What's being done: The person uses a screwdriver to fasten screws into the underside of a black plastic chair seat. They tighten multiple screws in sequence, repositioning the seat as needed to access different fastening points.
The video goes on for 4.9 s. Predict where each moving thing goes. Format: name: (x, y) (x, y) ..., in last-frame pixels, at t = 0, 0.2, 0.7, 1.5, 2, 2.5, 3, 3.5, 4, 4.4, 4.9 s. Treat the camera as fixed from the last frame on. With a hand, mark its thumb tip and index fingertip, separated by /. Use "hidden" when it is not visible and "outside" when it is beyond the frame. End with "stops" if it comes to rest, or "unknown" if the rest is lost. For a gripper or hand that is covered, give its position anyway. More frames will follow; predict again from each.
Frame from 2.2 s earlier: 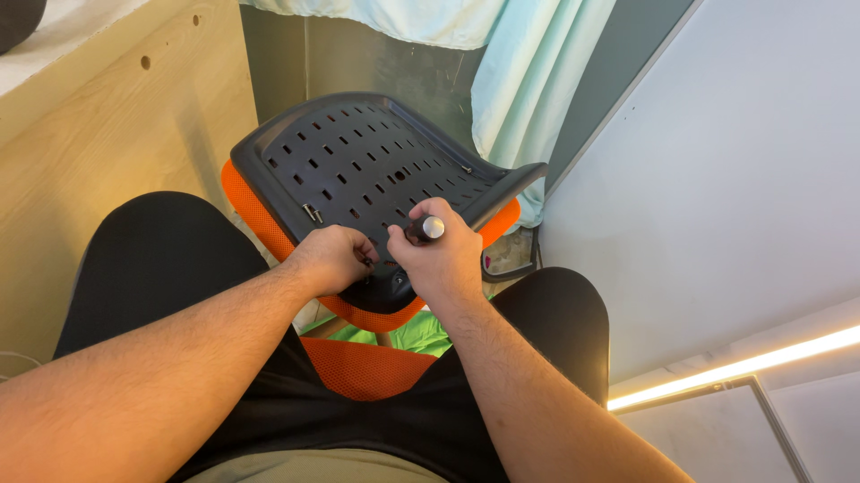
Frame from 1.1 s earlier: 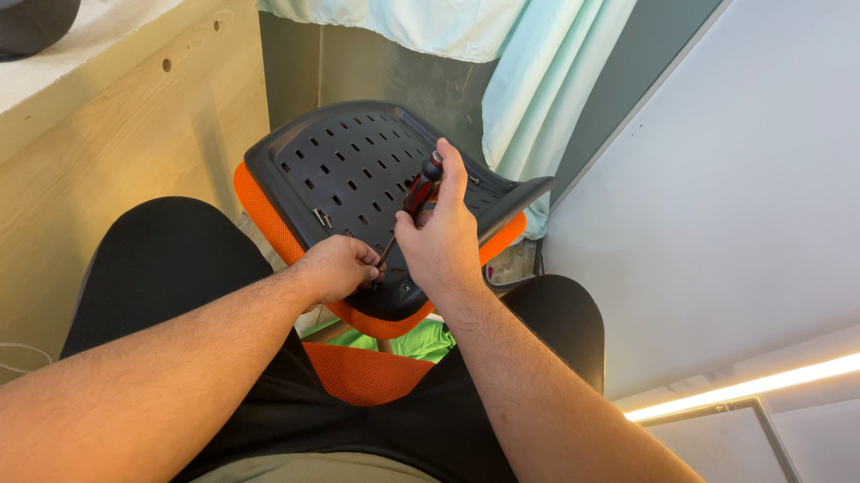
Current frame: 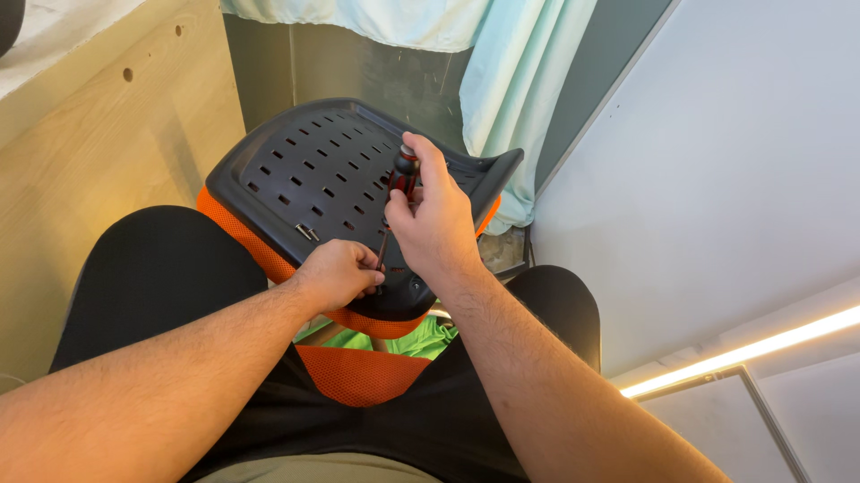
red and black screwdriver: (398, 192) (390, 198) (377, 206) (380, 213) (382, 210) (386, 211) (382, 210) (384, 209) (390, 215) (386, 210) (385, 219)
left hand: (380, 278)/(378, 276) (379, 277)/(382, 277) (382, 279)/(386, 278) (378, 284)/(378, 285) (377, 281)/(370, 285) (389, 227)/(392, 219) (382, 215)/(385, 214) (376, 215)/(387, 208) (386, 203)/(399, 209) (388, 215)/(393, 213) (379, 284)/(365, 285)
right hand: (394, 192)/(408, 134) (381, 200)/(388, 137) (370, 186)/(369, 145) (379, 168)/(367, 134) (389, 165)/(377, 131) (382, 167)/(379, 137) (392, 156)/(384, 154) (395, 160)/(391, 159) (407, 160)/(388, 159) (392, 161)/(387, 157) (376, 175)/(376, 143)

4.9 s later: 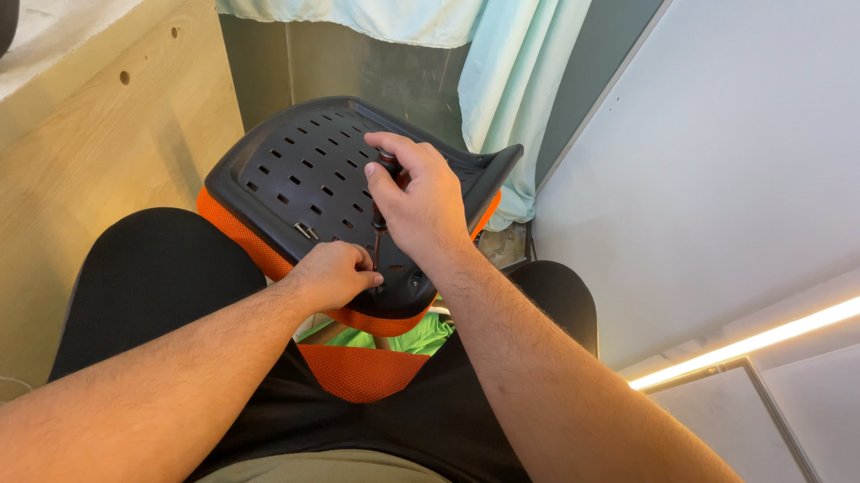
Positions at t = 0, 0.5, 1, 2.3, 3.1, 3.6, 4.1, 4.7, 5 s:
right hand: (370, 170)/(370, 138) (368, 170)/(357, 117) (371, 179)/(369, 132) (368, 170)/(364, 135) (372, 165)/(357, 124) (362, 179)/(356, 148) (369, 171)/(363, 138) (386, 168)/(371, 145) (395, 161)/(373, 142)

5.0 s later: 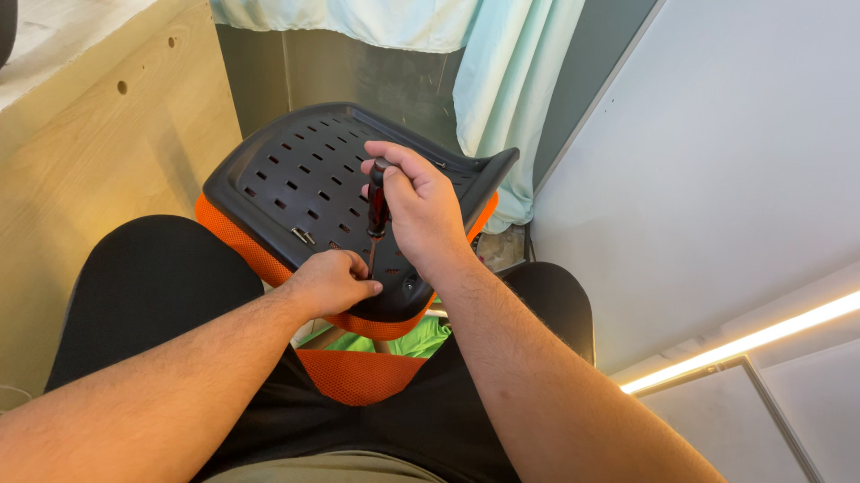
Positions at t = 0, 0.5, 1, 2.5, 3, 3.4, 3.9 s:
left hand: (373, 290)/(360, 283) (389, 252)/(372, 234) (379, 234)/(387, 224) (376, 226)/(389, 224) (378, 227)/(388, 227) (381, 234)/(386, 226) (375, 227)/(389, 222)
right hand: (390, 169)/(369, 151) (368, 186)/(364, 157) (395, 170)/(384, 165) (394, 177)/(382, 170) (400, 179)/(383, 175) (398, 175)/(377, 170) (400, 176)/(382, 167)

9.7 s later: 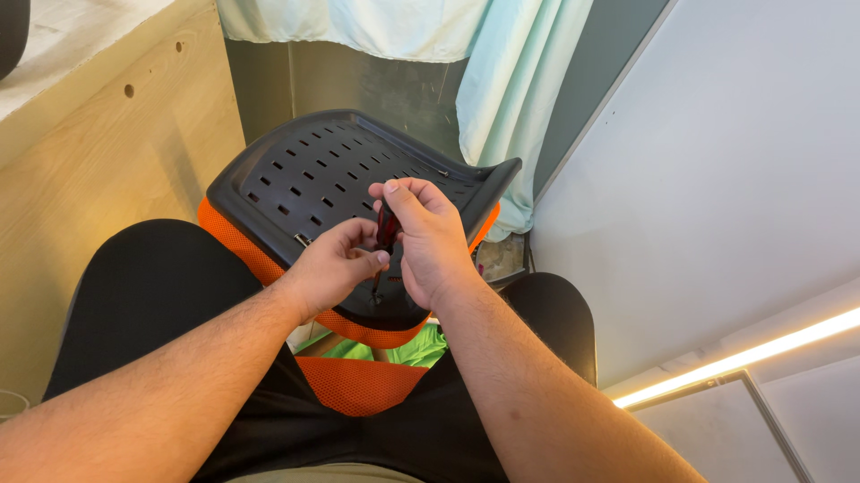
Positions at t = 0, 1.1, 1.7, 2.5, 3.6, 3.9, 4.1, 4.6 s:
left hand: (388, 255)/(393, 239) (384, 255)/(392, 241) (382, 252)/(397, 241) (373, 302)/(363, 296) (375, 302)/(362, 300) (374, 300)/(362, 298) (375, 299)/(372, 293) (375, 300)/(364, 299)
right hand: (394, 181)/(389, 183) (392, 192)/(393, 188) (400, 186)/(396, 176) (369, 202)/(355, 166) (368, 195)/(353, 151) (373, 193)/(359, 150) (367, 216)/(361, 182) (377, 197)/(360, 152)

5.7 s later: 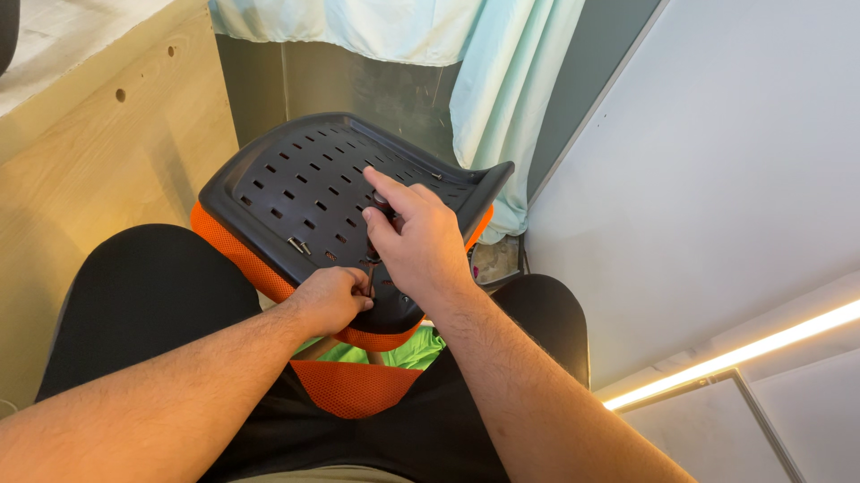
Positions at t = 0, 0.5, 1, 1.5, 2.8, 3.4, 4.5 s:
left hand: (372, 306)/(365, 303) (371, 307)/(359, 300) (369, 302)/(367, 296) (388, 263)/(382, 251) (387, 255)/(393, 239) (385, 254)/(393, 240) (382, 246)/(395, 238)
right hand: (371, 219)/(372, 176) (375, 205)/(367, 173) (371, 218)/(375, 177) (372, 209)/(373, 189) (387, 197)/(390, 198) (395, 199)/(391, 202) (402, 202)/(394, 199)

